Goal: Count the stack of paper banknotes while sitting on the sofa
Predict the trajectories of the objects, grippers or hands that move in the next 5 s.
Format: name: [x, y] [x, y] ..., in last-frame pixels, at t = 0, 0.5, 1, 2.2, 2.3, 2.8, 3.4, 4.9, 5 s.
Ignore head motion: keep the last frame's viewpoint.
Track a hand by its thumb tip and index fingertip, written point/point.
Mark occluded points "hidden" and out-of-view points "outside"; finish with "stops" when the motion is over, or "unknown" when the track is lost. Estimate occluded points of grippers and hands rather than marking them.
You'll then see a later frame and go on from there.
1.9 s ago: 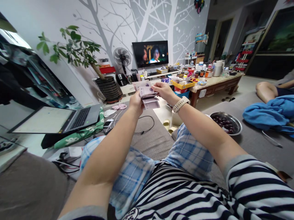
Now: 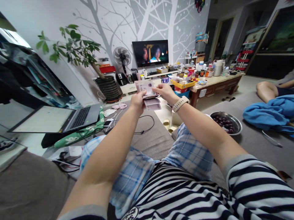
left hand: [146, 91]/[147, 89] [141, 88]/[145, 88] [142, 88]/[145, 88] [146, 90]/[146, 88] [146, 91]/[147, 89] [141, 88]/[145, 88] [142, 87]/[145, 87] [146, 91]/[147, 88] unknown

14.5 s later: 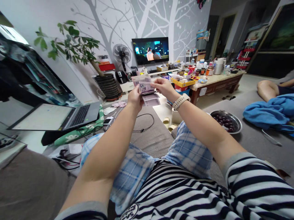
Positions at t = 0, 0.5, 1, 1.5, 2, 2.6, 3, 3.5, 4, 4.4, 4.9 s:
left hand: [141, 83]/[145, 84] [140, 83]/[145, 83] [140, 84]/[145, 84] [140, 84]/[145, 84] [145, 85]/[146, 84] [144, 85]/[146, 85] [139, 83]/[145, 83] [140, 82]/[145, 84] [139, 82]/[144, 83] [142, 84]/[144, 86] [148, 87]/[149, 90]
right hand: [149, 84]/[155, 86] [150, 84]/[155, 85] [149, 84]/[153, 87] [149, 84]/[155, 88] [150, 84]/[157, 88] [150, 85]/[157, 88] [149, 84]/[157, 87] [149, 84]/[155, 86] [149, 80]/[153, 89] [149, 98]/[152, 91] [149, 98]/[151, 89]

